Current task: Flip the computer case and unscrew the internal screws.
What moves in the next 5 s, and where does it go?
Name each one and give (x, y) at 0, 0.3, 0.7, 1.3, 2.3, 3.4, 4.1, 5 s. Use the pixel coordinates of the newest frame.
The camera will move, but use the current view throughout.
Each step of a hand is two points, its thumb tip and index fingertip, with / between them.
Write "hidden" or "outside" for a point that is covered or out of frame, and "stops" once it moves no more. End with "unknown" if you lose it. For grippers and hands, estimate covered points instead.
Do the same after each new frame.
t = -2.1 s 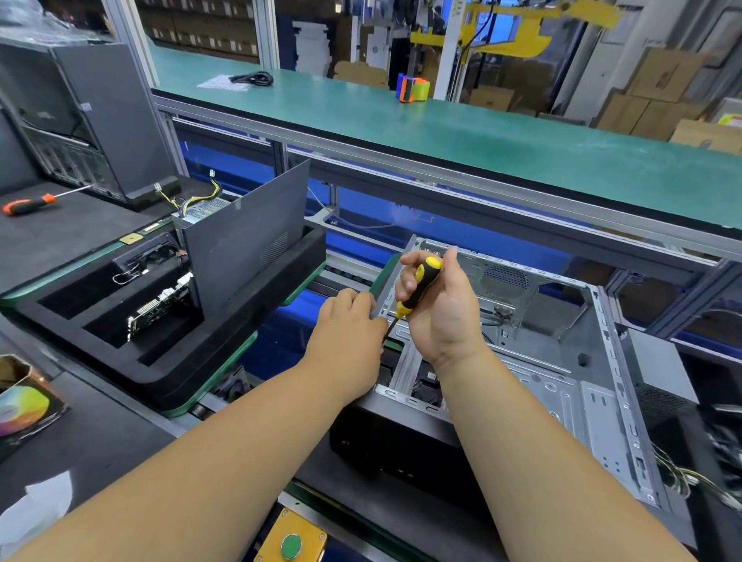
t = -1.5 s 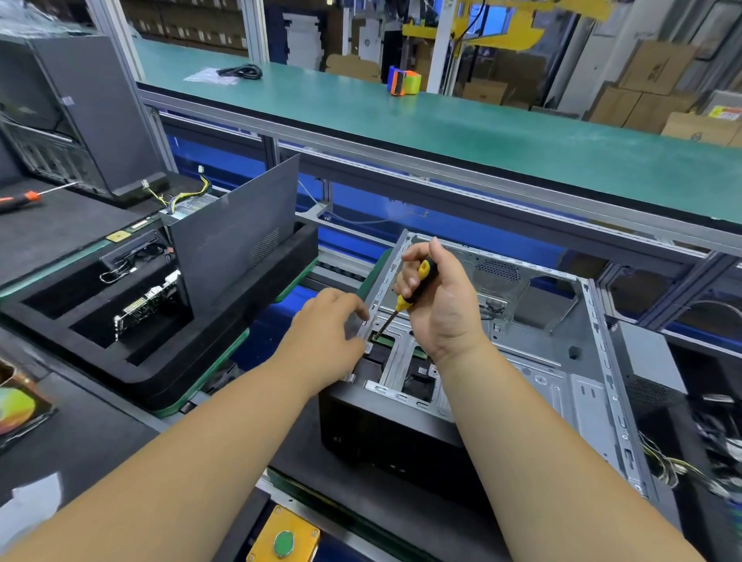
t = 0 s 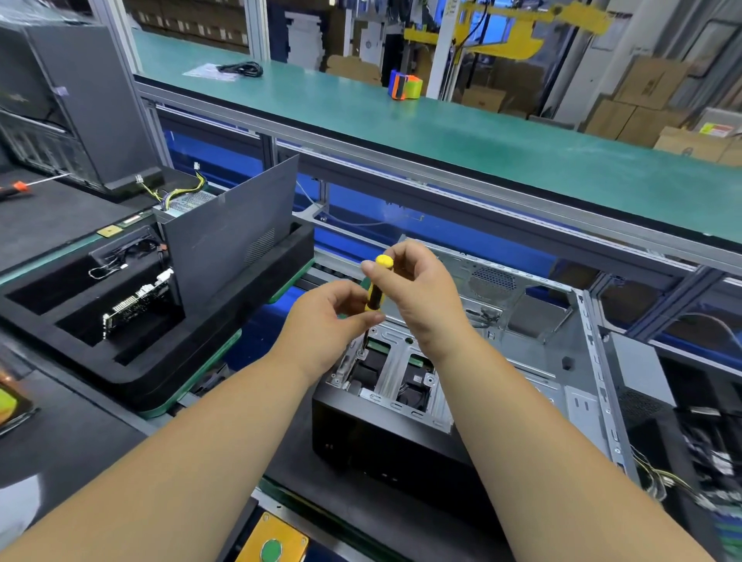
yellow and black screwdriver: (374, 295) (374, 287) (381, 290) (382, 288) (387, 283) (668, 360) outside outside
left hand: (381, 313)/(376, 303) (374, 302)/(387, 287) (391, 315)/(377, 305) (388, 313)/(388, 301) (372, 351)/(372, 333) (537, 381)/(537, 399) outside (741, 545)/(737, 540)
right hand: (364, 264)/(380, 270) (384, 260)/(368, 249) (367, 269)/(369, 258) (382, 273)/(371, 252) (385, 264)/(376, 241) (683, 336)/(711, 352) outside outside

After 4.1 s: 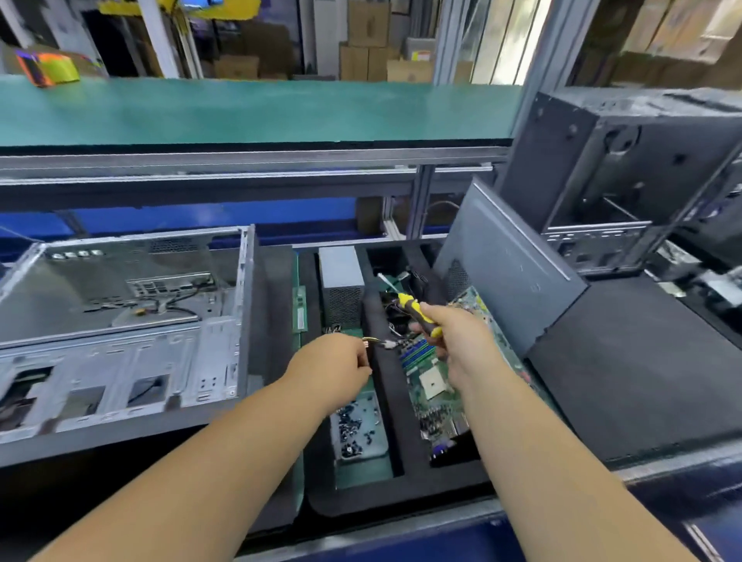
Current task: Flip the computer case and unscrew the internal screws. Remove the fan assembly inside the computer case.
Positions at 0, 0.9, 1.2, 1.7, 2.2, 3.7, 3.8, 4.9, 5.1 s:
yellow and black screwdriver: (414, 309) (405, 402) stops
hard drive with green circuit board: (23, 394) (23, 394) (23, 394) (23, 394) (23, 394) (33, 398) (44, 397) (99, 247) (130, 236)
left hand: (365, 363)/(362, 370) (363, 365)/(369, 362) (366, 365)/(372, 365) (369, 331)/(377, 329) (184, 292)/(198, 288) (8, 343)/(49, 310) (11, 332)/(49, 302) (38, 243)/(49, 249) (83, 235)/(82, 245)
right hand: (419, 306)/(416, 315) (409, 410)/(416, 412) (406, 413)/(416, 414) (394, 373)/(412, 377) (216, 270)/(217, 273) (15, 339)/(46, 336) (49, 320)/(68, 325) (160, 234)/(147, 229) (191, 221)/(182, 219)

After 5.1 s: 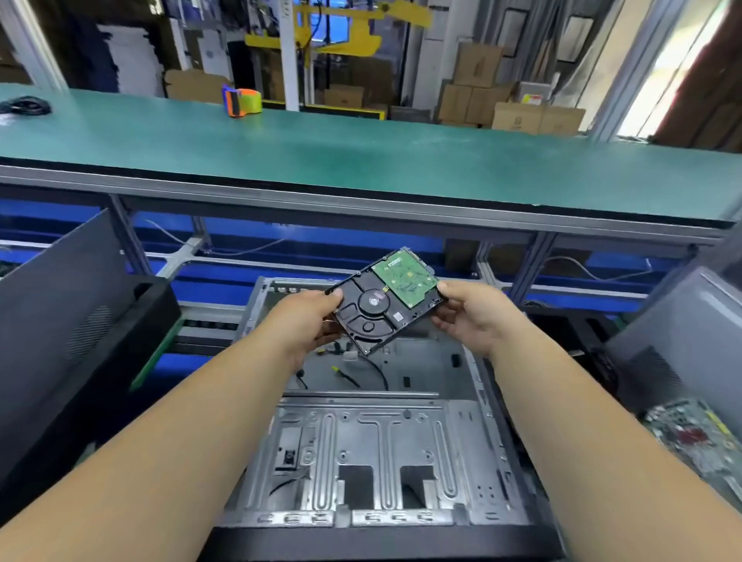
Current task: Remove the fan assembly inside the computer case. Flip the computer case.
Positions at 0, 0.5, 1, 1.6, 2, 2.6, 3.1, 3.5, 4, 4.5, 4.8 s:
open computer case: (377, 411) (377, 411) (377, 411) (377, 411) (377, 411) (377, 411) (377, 411) (356, 412) (355, 407) (358, 313) (358, 284)
hard drive with green circuit board: (386, 299) (540, 333) (580, 370) (582, 391) (543, 406) (549, 417) hidden hidden hidden hidden hidden
left hand: (342, 291)/(342, 302) (484, 316)/(492, 329) (540, 361)/(545, 354) (560, 388)/(568, 386) (563, 374)/(578, 375) (542, 379)/(561, 377) (379, 351)/(391, 329) (256, 352)/(229, 329) (236, 382)/(230, 385) (242, 302)/(245, 289) (253, 284)/(254, 253)
right hand: (436, 289)/(430, 287) (591, 324)/(589, 324) (608, 366)/(619, 357) (609, 398)/(620, 393) (571, 413)/(579, 408) (560, 394)/(567, 401) (483, 361)/(495, 358) (455, 363)/(476, 367) (475, 383)/(481, 383) (479, 310)/(486, 303) (464, 288)/(458, 275)

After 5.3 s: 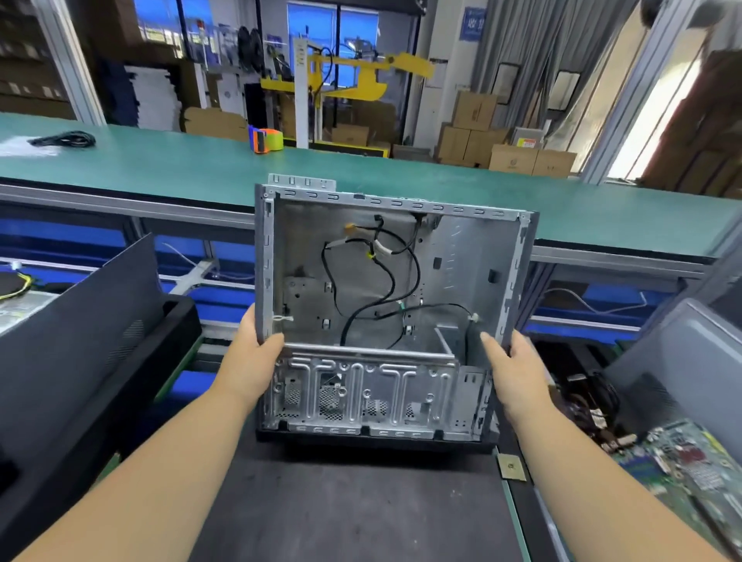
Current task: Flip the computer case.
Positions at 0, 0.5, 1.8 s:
open computer case: (388, 319) (388, 351) (385, 305)
left hand: (278, 332)/(265, 299) (275, 378)/(260, 356) (293, 353)/(283, 334)
right hand: (484, 333)/(485, 326) (492, 388)/(496, 373) (436, 395)/(460, 379)

